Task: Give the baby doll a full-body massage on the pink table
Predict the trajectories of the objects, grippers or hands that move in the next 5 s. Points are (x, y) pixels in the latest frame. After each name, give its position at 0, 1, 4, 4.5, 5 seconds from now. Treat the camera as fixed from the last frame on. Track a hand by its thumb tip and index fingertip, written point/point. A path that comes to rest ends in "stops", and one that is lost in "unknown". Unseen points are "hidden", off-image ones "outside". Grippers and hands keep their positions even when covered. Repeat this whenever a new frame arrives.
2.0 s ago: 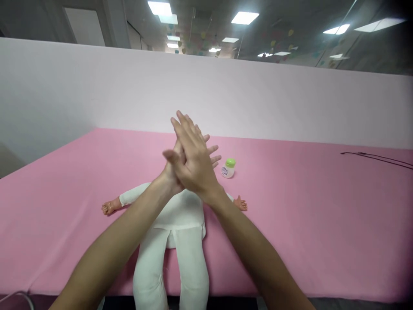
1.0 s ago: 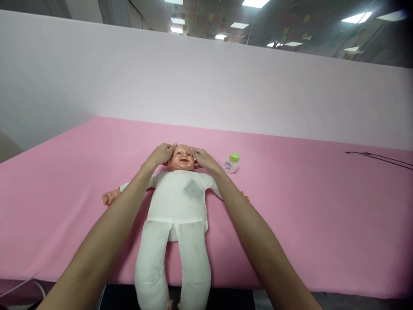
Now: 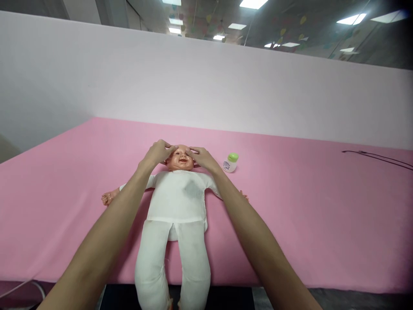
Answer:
right hand: (185, 148)/(186, 157) (187, 168)/(181, 149) (209, 185)/(212, 181) (226, 182)/(220, 174) (230, 178)/(226, 174)

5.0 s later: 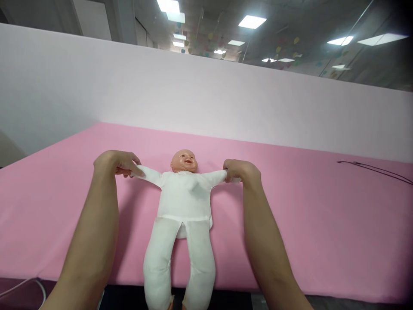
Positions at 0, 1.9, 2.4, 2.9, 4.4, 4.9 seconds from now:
left hand: (142, 172)/(142, 164) (183, 195)/(189, 188) (168, 171)/(168, 168) (163, 170)/(163, 165) (167, 182)/(175, 174) (165, 175)/(165, 173)
right hand: (230, 184)/(227, 179) (200, 199)/(197, 191) (213, 183)/(215, 169) (219, 176)/(221, 169) (204, 196)/(201, 187) (211, 186)/(211, 174)

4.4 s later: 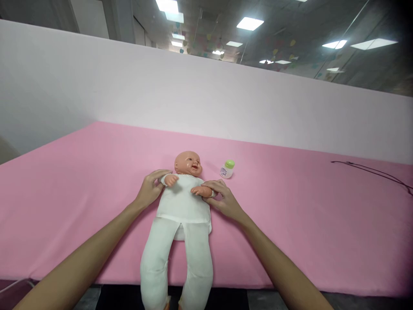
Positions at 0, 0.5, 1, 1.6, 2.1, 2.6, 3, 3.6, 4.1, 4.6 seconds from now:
left hand: (165, 182)/(173, 175) (163, 176)/(163, 173) (167, 180)/(172, 173) (163, 188)/(177, 182) (159, 171)/(156, 173) (166, 183)/(174, 176) (167, 179)/(170, 173) (169, 181)/(175, 175) (165, 179)/(166, 177) (167, 182)/(172, 178)
right hand: (202, 196)/(199, 187) (208, 186)/(209, 175) (206, 189)/(206, 178) (202, 197)/(199, 185) (211, 182)/(211, 175) (204, 192)/(202, 181) (204, 192)/(202, 180) (203, 193)/(201, 182) (206, 188)/(205, 178) (206, 194)/(204, 182)

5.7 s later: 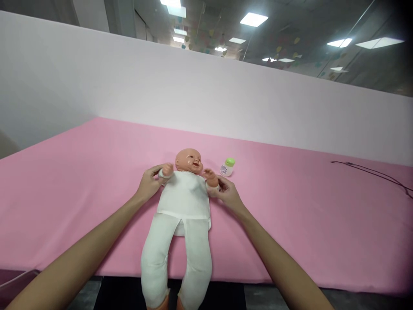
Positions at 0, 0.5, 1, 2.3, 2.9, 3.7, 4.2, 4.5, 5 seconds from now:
left hand: (169, 175)/(170, 171) (172, 180)/(175, 176) (158, 164)/(154, 168) (169, 183)/(179, 175) (162, 168)/(158, 167) (175, 181)/(181, 173) stops
right hand: (206, 187)/(206, 176) (205, 197)/(201, 183) (216, 175)/(216, 169) (202, 197)/(199, 183) (210, 180)/(208, 173) (202, 195)/(199, 183) stops

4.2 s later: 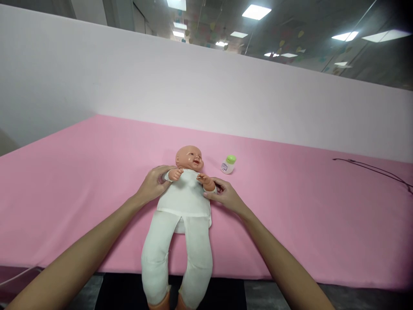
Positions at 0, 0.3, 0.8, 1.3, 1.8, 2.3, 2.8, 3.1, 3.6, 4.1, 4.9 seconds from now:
left hand: (174, 178)/(181, 170) (174, 178)/(181, 171) (174, 178)/(180, 170) (174, 178)/(181, 171) (175, 178)/(181, 171) (174, 178)/(181, 171) (175, 177)/(179, 170) (167, 166)/(162, 159) (170, 182)/(181, 175) (168, 169)/(166, 161) (166, 169)/(167, 162)
right hand: (203, 193)/(200, 181) (203, 193)/(200, 181) (203, 193)/(199, 181) (203, 194)/(200, 182) (203, 194)/(200, 182) (203, 194)/(200, 183) (202, 194)/(200, 183) (214, 175)/(216, 166) (202, 196)/(198, 188) (214, 176)/(216, 164) (210, 181)/(210, 168)

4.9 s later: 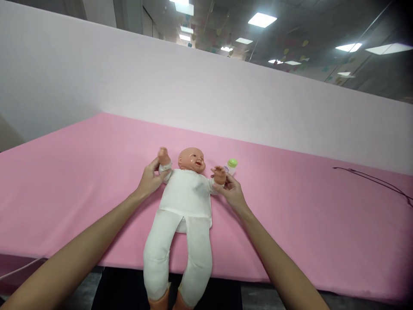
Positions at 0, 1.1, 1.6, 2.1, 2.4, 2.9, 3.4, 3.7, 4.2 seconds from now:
left hand: (169, 170)/(171, 163) (146, 164)/(145, 161) (205, 167)/(209, 161) (231, 154)/(230, 163) (229, 151)/(240, 164) (226, 163)/(242, 164) (190, 183)/(182, 171) (190, 205)/(181, 183) (169, 184)/(168, 173)
right hand: (212, 184)/(213, 171) (233, 182)/(236, 186) (243, 174)/(246, 166) (235, 174)/(236, 163) (218, 189)/(226, 163) (221, 188)/(218, 150) (194, 186)/(195, 174) (200, 203)/(202, 188) (213, 193)/(215, 185)

